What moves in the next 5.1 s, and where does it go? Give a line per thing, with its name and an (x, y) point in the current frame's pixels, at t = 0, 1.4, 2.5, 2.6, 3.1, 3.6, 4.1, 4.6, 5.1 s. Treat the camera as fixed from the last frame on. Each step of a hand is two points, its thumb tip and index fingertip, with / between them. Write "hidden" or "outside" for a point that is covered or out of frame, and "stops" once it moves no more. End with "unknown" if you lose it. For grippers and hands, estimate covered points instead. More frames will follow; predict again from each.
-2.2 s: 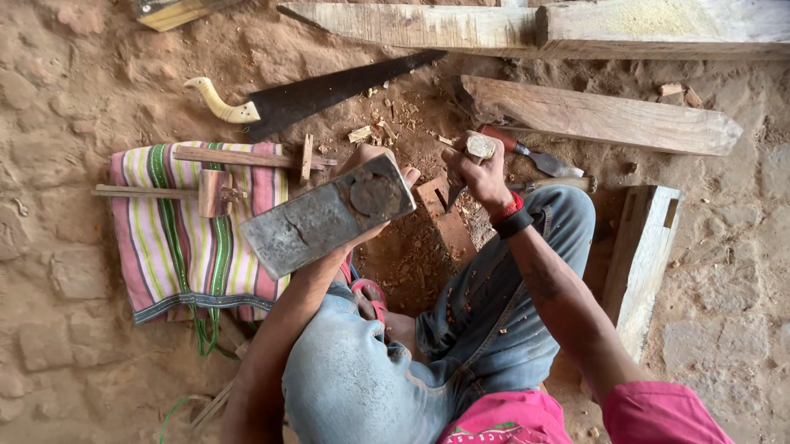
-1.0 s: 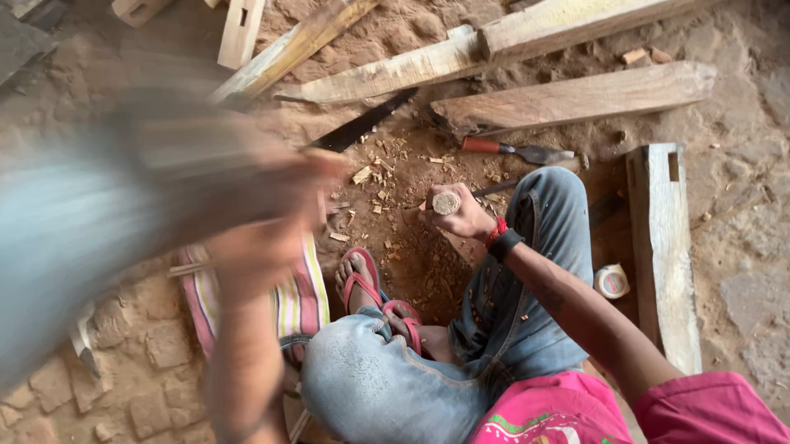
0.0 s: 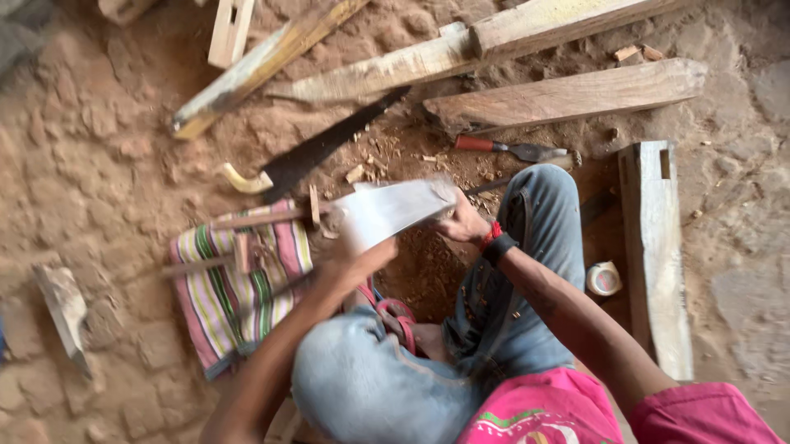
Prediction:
steel adze with dark handle: (393, 212) (297, 202) (292, 212) (292, 220) (287, 228) (296, 230) (283, 224) stops
narrow chisel with wooden handle: hidden (418, 180) (423, 178) (392, 156) (415, 180) (424, 162) (445, 176) (416, 188) (436, 178)
left hand: (398, 210)/(396, 205) (361, 173)/(361, 193) (356, 175)/(357, 183) (357, 178)/(356, 198) (349, 179)/(352, 192) (363, 186)/(368, 213) (347, 180)/(344, 201) (345, 180)/(341, 196) (349, 190)/(345, 193)
right hand: (425, 222)/(428, 183) (367, 158)/(368, 152) (396, 156)/(403, 152) (367, 147)/(367, 118) (365, 146)/(364, 107) (398, 153)/(406, 136) (422, 168)/(431, 173) (400, 188)/(411, 192) (411, 179)/(417, 181)

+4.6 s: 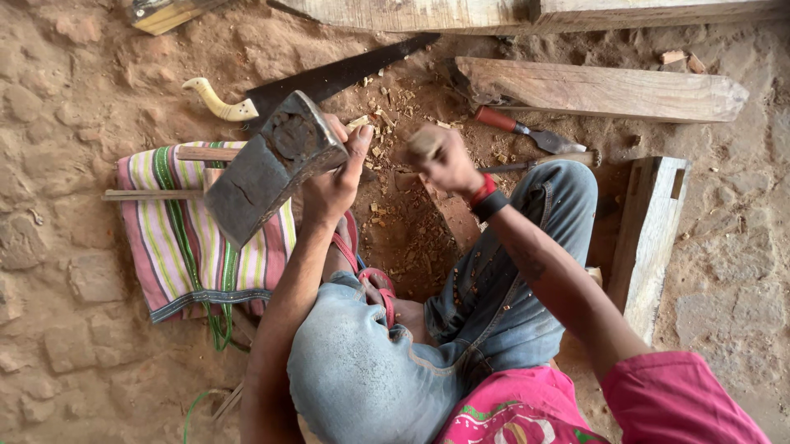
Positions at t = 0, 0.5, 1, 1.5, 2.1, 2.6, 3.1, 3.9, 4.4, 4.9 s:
steel adze with dark handle: (275, 168) (278, 167) (252, 153) (412, 146) (411, 166) (266, 127) (393, 162) (284, 160) (307, 168) (305, 164)
narrow chisel with wooden handle: (428, 154) (453, 149) (462, 154) hidden hidden (453, 183) (454, 186) (421, 141) (478, 235) (415, 115)
left hand: (363, 132)/(352, 150) (367, 145)/(358, 147) (389, 145)/(372, 109) (424, 179)/(420, 170) (411, 187)/(414, 159) (425, 143)/(411, 140) (416, 174)/(414, 166) (372, 138)/(366, 163) (376, 141)/(391, 128) (388, 152)/(397, 131)
right hand: (412, 151)/(422, 159) (426, 143)/(431, 148) (436, 155)/(443, 153) (433, 188)/(438, 148) (431, 189)/(429, 164) (429, 196)/(435, 188) (429, 197)/(446, 149) (369, 100)/(377, 96) (483, 262)/(490, 269) (387, 110)/(399, 81)

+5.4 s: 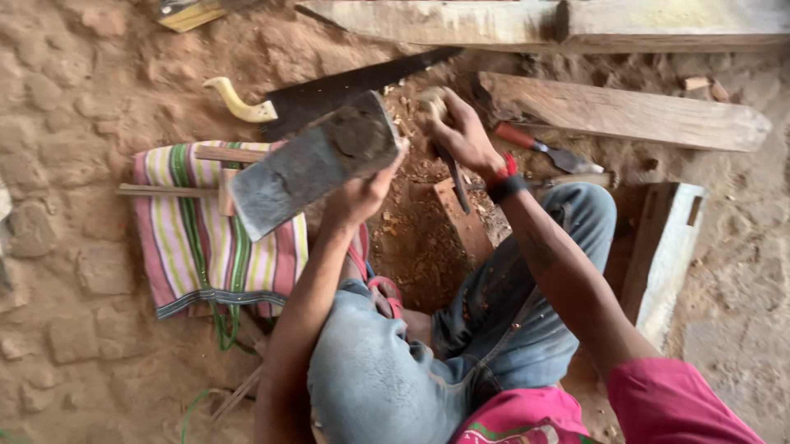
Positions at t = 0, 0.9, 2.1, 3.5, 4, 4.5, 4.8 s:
steel adze with dark handle: (315, 163) (311, 164) (307, 159) (279, 108) (402, 155) (435, 168) (338, 100)
narrow chisel with wooden handle: (446, 148) (478, 159) (447, 163) (468, 191) (465, 193) (476, 212) (471, 201)
left hand: (398, 164)/(410, 147) (399, 156)/(398, 162) (396, 155)/(394, 154) (414, 179)/(407, 172) (439, 201)/(434, 187) (418, 219)/(424, 195) (407, 169)/(404, 159)
right hand: (419, 118)/(423, 107) (453, 150)/(460, 155) (435, 172)/(435, 163) (446, 202)/(450, 196) (440, 200)/(448, 188) (451, 214)/(453, 189) (450, 213)/(452, 204)

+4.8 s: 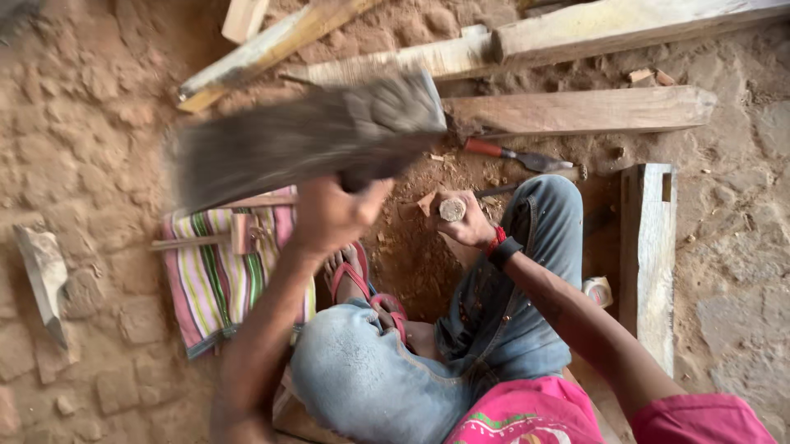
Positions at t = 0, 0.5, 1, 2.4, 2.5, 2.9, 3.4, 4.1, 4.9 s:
steel adze with dark handle: (309, 138) (418, 189) (429, 189) (344, 244) (347, 248) (332, 214) (339, 221) (297, 241) (284, 253)
narrow chisel with wooden handle: (452, 211) (455, 213) (459, 213) (455, 213) (447, 207) (436, 182) (477, 249) (479, 242) (631, 185)
left hand: (374, 184)/(372, 178) (412, 205)/(407, 194) (418, 213)/(412, 205) (402, 205)/(399, 200) (403, 200)/(401, 196) (354, 173)/(353, 183) (380, 205)/(377, 206) (364, 198)/(352, 201) (350, 206)/(333, 209)
right hand: (434, 225)/(435, 217) (434, 223)/(433, 199) (439, 224)/(435, 206) (432, 210)/(446, 219) (428, 203)/(443, 210) (416, 186)/(423, 188) (473, 270)/(476, 245) (475, 251)/(473, 252) (626, 218)/(641, 194)

